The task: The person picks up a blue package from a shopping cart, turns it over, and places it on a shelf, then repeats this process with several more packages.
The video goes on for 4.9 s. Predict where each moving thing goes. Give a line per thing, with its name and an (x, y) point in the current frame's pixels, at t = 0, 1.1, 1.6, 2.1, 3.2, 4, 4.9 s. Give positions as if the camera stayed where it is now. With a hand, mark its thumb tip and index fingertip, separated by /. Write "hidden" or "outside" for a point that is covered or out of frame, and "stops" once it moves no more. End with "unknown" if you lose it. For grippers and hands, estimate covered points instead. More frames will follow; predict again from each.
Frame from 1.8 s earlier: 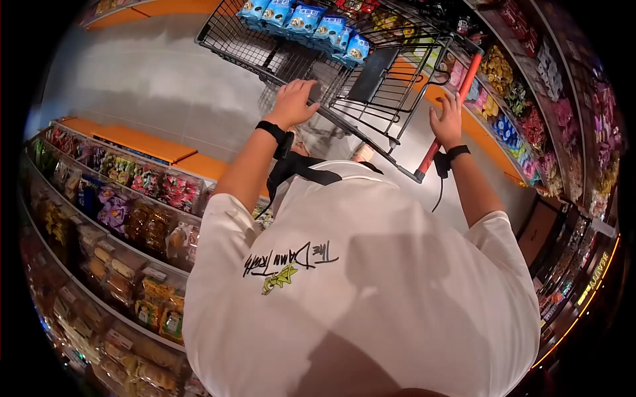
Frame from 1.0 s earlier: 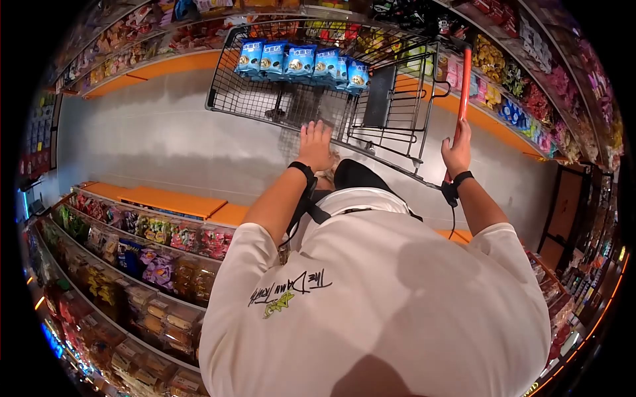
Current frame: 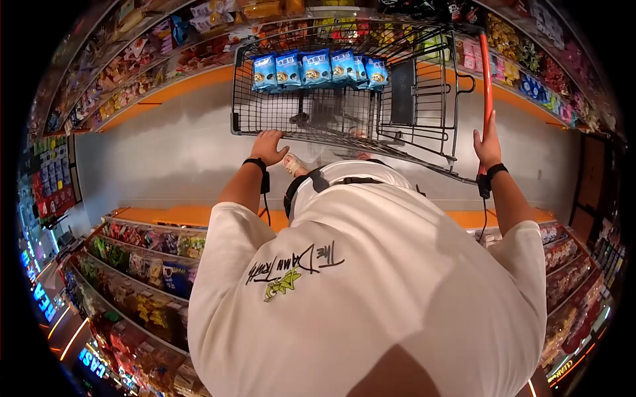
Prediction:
black wire shopping cart with red handle: (348, 97) (347, 104) (340, 101) (339, 89) (350, 75) (339, 80) (335, 73)
left hand: (287, 148)/(283, 136) (256, 165)/(251, 144) (251, 153)/(245, 132) (242, 146)/(241, 123) (250, 123)/(238, 114) (256, 126)/(238, 110) (254, 126)/(247, 110)
right hand: (476, 127)/(496, 110) (358, 167)/(379, 164) (376, 160)/(382, 143) (370, 161)/(367, 141) (341, 130)/(344, 129) (335, 130)/(342, 125) (328, 140)/(344, 128)

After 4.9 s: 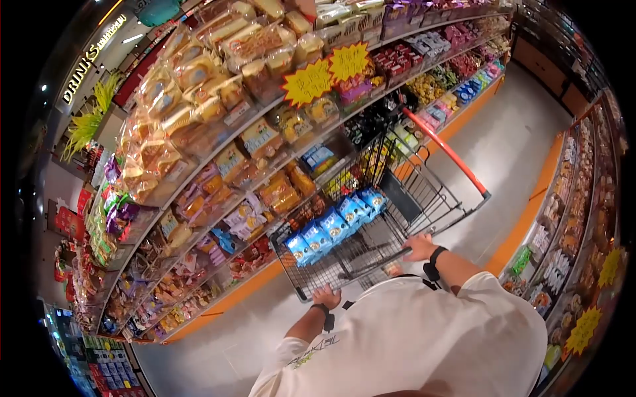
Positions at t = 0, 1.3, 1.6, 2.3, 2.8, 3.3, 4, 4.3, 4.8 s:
black wire shopping cart with red handle: (370, 218) (377, 230) (375, 232) (369, 228) (376, 219) stops
blue bread package: (353, 211) (353, 211) (353, 211) (352, 214) (316, 234) (245, 268) (225, 302) (236, 292) (272, 260)
left hand: (341, 290)/(326, 283) (365, 279)/(352, 275) (361, 284)/(346, 277) (363, 282)/(349, 275) (296, 232)/(308, 227) (226, 259)/(238, 251) (205, 290)/(211, 277) (227, 293)/(230, 283) (275, 273)/(260, 251)
right hand: (403, 262)/(405, 247) (410, 200)/(408, 179) (372, 211)/(374, 198) (354, 219)/(361, 219) (326, 229)/(323, 229) (260, 275)/(262, 261) (237, 309)/(242, 302) (246, 296)/(252, 285) (289, 268)/(288, 250)

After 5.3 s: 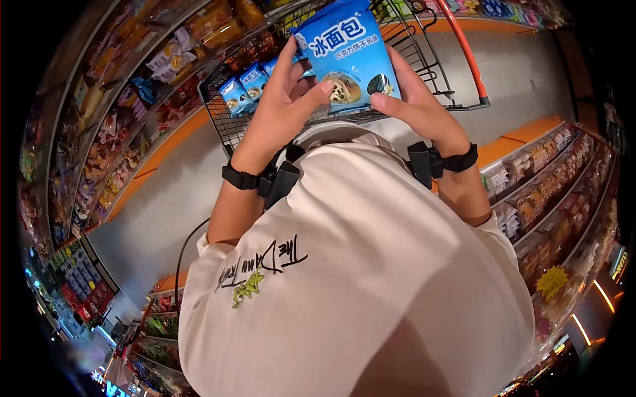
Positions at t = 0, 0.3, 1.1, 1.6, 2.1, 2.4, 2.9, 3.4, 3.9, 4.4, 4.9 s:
blue bread package: (347, 58) (390, 49) (267, 82) (182, 115) (126, 176) (118, 188) (215, 110) (387, 74) (377, 63) (196, 202) (132, 223)
left hand: (331, 84)/(295, 38) (373, 68)/(330, 21) (264, 108)/(231, 84) (179, 152)/(154, 125) (141, 199)/(127, 177) (138, 206)/(128, 182) (216, 150)/(221, 112) (353, 106)/(371, 61) (341, 95)/(338, 42) (208, 223)/(196, 192) (130, 228)/(136, 209)
right hand: (369, 97)/(366, 42) (409, 96)/(402, 38) (299, 118)/(280, 77) (214, 150)/(207, 110) (153, 181)/(135, 157) (139, 202)/(122, 180) (222, 151)/(220, 122) (399, 69)/(401, 37) (389, 23)/(383, 20) (181, 167)/(187, 164) (135, 219)/(138, 203)

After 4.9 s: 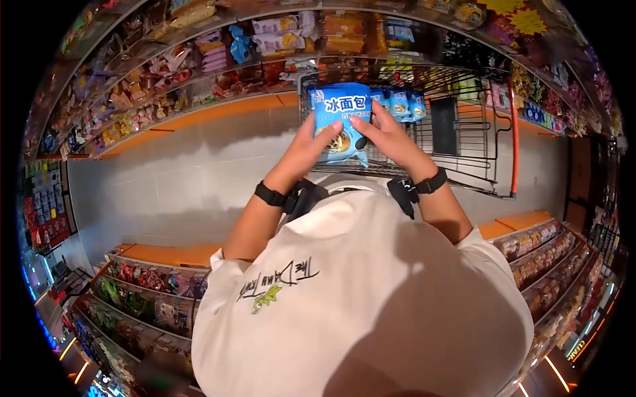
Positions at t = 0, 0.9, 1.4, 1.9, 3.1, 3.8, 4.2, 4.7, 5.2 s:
black wire shopping cart with red handle: (412, 127) (412, 127) (396, 132) (390, 138) (392, 127) (429, 159) (434, 179) (450, 169) (443, 176)
blue bread package: (341, 121) (387, 172) (398, 208) (390, 198) (403, 183) (415, 206) (446, 201) (475, 161) (472, 196)
left hand: (342, 123)/(343, 112) (392, 161)/(394, 160) (401, 194)/(406, 198) (394, 189)/(390, 187) (404, 171)/(397, 176) (414, 200)/(407, 202) (447, 197)/(432, 199) (473, 160)/(468, 156) (470, 198)/(462, 196)
right hand: (353, 120)/(351, 108) (456, 164)/(456, 156) (479, 173)/(492, 162) (460, 206)/(475, 184) (482, 169)/(476, 160) (497, 154)/(495, 135) (491, 121)/(484, 109) (480, 90)/(477, 74) (471, 125)/(465, 125)

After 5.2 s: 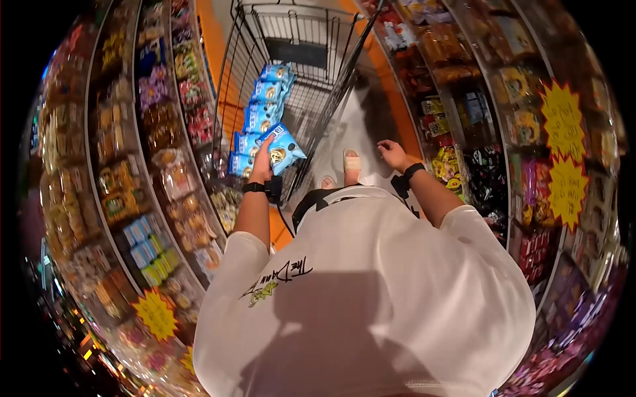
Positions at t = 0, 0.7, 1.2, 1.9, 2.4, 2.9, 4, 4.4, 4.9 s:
black wire shopping cart with red handle: (283, 89) (285, 142) (292, 124) (321, 91) (337, 67) (346, 37) (354, 22) (384, 8) outside
blue bread package: (279, 149) (271, 207) (325, 189) (342, 175) (353, 155) (361, 115) (357, 94) (357, 95) (423, 62)
left hand: (270, 136)/(278, 139) (264, 200)/(266, 197) (318, 187)/(313, 185) (337, 172)/(335, 173) (351, 143)/(344, 146) (366, 97)/(354, 105) (357, 76)/(347, 87) (355, 81)/(358, 91) (429, 52)/(420, 49)
right hand: (378, 146)/(378, 146) (349, 180)/(360, 178) (391, 148)/(395, 145) (414, 148)/(416, 139) (421, 128)/(422, 124) (397, 117)/(406, 105) (398, 92)/(396, 86) (437, 99)/(434, 101) (461, 65)/(456, 64)

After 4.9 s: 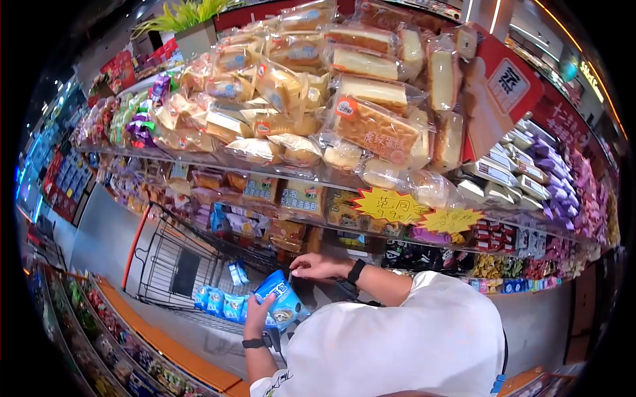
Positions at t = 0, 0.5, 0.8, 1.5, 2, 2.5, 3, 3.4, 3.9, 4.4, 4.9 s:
black wire shopping cart with red handle: (207, 268) (179, 292) stops
blue bread package: (279, 301) (247, 314) (257, 315) (324, 307) (343, 310) (341, 311) (346, 310) (342, 313) (341, 311) (340, 304) (338, 258)
blue bread package: (343, 236) (343, 236) (343, 236) (343, 236) (343, 236) (340, 230) (346, 213) (344, 209) (345, 212) (336, 224) (336, 224)
left hand: (273, 295)/(268, 291) (241, 308)/(242, 298) (254, 306)/(257, 300) (315, 297)/(318, 292) (331, 304)/(336, 299) (335, 307)/(339, 307) (340, 307)/(343, 306) (334, 310)/(337, 311) (333, 308)/(336, 310) (332, 302)/(335, 303) (330, 275)/(327, 271)
right hand: (295, 275)/(293, 270) (255, 311)/(254, 300) (262, 310)/(263, 304) (322, 295)/(323, 293) (345, 246)/(345, 244) (339, 238)/(334, 225) (341, 218)/(344, 204) (343, 216)/(343, 202) (344, 217)/(342, 202) (336, 229)/(337, 222) (332, 254)/(340, 246)

